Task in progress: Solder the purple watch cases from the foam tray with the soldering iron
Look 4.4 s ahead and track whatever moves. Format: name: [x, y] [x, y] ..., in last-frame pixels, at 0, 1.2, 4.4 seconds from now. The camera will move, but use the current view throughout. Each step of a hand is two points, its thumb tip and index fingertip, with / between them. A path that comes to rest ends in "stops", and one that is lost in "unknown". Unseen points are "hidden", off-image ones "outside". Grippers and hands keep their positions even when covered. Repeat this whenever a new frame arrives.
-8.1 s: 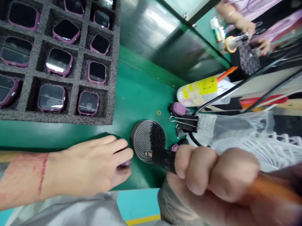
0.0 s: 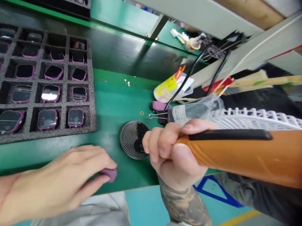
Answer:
orange and black soldering tool: [231, 151] [171, 161] [169, 152]
purple watch case: [109, 174] [116, 160] [118, 166]
left hand: [101, 164]/[108, 169] [113, 169]/[118, 167] [114, 174]/[112, 173]
right hand: [178, 145]/[188, 132] [155, 211]/[171, 147] [167, 162]/[175, 144]

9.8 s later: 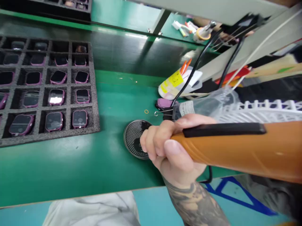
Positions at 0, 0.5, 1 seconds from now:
orange and black soldering tool: [231, 146] [229, 149] [226, 152]

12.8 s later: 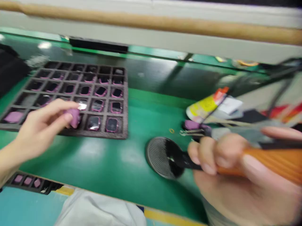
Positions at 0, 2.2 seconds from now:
purple watch case: [73, 117] [143, 177]
left hand: [75, 117]/[82, 108] [141, 179]/[142, 181]

